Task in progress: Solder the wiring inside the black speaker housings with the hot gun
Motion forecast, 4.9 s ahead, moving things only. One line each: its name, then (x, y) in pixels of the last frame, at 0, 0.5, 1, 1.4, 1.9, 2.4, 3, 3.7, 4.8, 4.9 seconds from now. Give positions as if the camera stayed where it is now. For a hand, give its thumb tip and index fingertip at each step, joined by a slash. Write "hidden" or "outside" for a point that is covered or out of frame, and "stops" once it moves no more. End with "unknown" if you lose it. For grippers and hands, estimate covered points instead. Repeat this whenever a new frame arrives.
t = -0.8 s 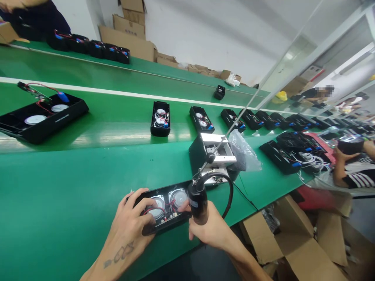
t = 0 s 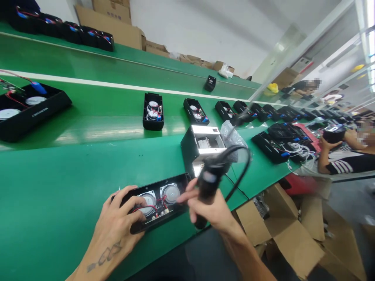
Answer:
black corded electric screwdriver: (209, 183) (264, 200) (284, 143) (264, 156) (253, 193) (241, 194) (332, 188) (206, 164) (255, 193) (242, 192)
right hand: (188, 207)/(187, 194) (204, 199)/(216, 187) (273, 132)/(276, 132) (235, 151)/(247, 149) (210, 194)/(222, 185) (197, 194)/(209, 186) (275, 165)/(286, 157) (177, 164)/(189, 161) (212, 191)/(222, 181) (201, 191)/(210, 181)

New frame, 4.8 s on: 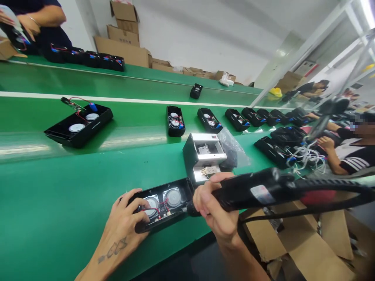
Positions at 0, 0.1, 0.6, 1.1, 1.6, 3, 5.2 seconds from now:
black corded electric screwdriver: (243, 192) (232, 192) (225, 195) (225, 209) (236, 213) (251, 207) (167, 217)
left hand: (144, 221)/(146, 224) (143, 222)/(147, 224) (145, 222)/(148, 224) (144, 224)/(148, 226) (149, 221)/(149, 224) (133, 224)/(134, 219) (151, 221)/(155, 224)
right hand: (206, 191)/(215, 181) (197, 192)/(205, 182) (186, 196)/(196, 189) (179, 208)/(190, 203) (183, 209)/(195, 197) (213, 203)/(222, 195) (118, 238)/(130, 231)

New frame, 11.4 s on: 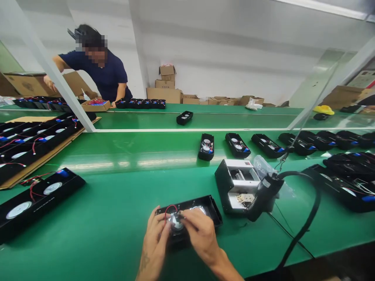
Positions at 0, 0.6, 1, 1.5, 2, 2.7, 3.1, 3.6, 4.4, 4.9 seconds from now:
black corded electric screwdriver: (264, 197) (264, 197) (264, 197) (264, 197) (264, 197) (264, 197) (272, 205) (303, 194) (262, 214) (244, 225)
black speaker housing: (189, 220) (190, 219) (192, 211) (188, 207) (188, 207) (191, 214) (190, 218) (193, 221) stops
left hand: (167, 224)/(172, 220) (174, 236)/(179, 231) (179, 229)/(176, 226) (179, 220)/(176, 205) (179, 222)/(176, 204) (177, 233)/(173, 223) (168, 230)/(173, 232) (174, 232)/(177, 233) (176, 235)/(180, 237) (176, 235)/(179, 237)
right hand: (186, 217)/(179, 214) (196, 231)/(189, 238) (188, 230)/(180, 221) (183, 221)/(182, 215) (183, 219)/(183, 216) (204, 209)/(200, 196) (249, 198)/(257, 197) (267, 183)/(280, 185) (226, 211)/(233, 201) (206, 223)/(216, 217)

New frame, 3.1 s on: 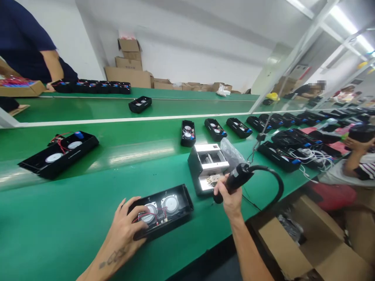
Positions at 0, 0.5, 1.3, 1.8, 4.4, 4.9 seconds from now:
black corded electric screwdriver: (234, 182) (255, 168) (223, 194) (209, 207) hidden (224, 177)
black speaker housing: (162, 211) (168, 212) (167, 211) (166, 212) (139, 138) (139, 138)
black speaker housing: outside outside outside outside outside (15, 239)
left hand: (140, 228)/(145, 229) (148, 227)/(151, 227) (150, 230)/(154, 231) (149, 230)/(153, 231) (124, 161)/(121, 152) unknown
right hand: (216, 179)/(222, 177) (229, 163)/(239, 163) (192, 198)/(199, 187) (175, 214)/(184, 205) unknown

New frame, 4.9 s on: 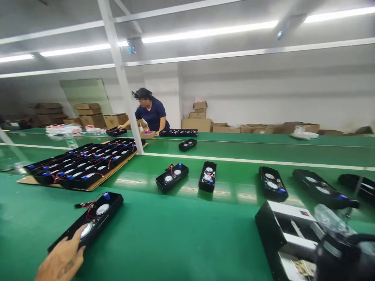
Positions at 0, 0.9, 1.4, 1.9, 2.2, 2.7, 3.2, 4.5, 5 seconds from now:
black corded electric screwdriver: (334, 258) (334, 258) (334, 258) (334, 258) (334, 258) (334, 258) (334, 258) outside outside
black speaker housing: (125, 231) (218, 265) (218, 264) (222, 267) (222, 256) (216, 251) (221, 256) (226, 274) (227, 275)
right hand: (193, 256)/(202, 230) outside (213, 269)/(206, 275) outside (218, 280)/(212, 275) (213, 263)/(213, 256) (215, 277)/(210, 271) (289, 276)/(296, 260) (268, 269)/(276, 262)

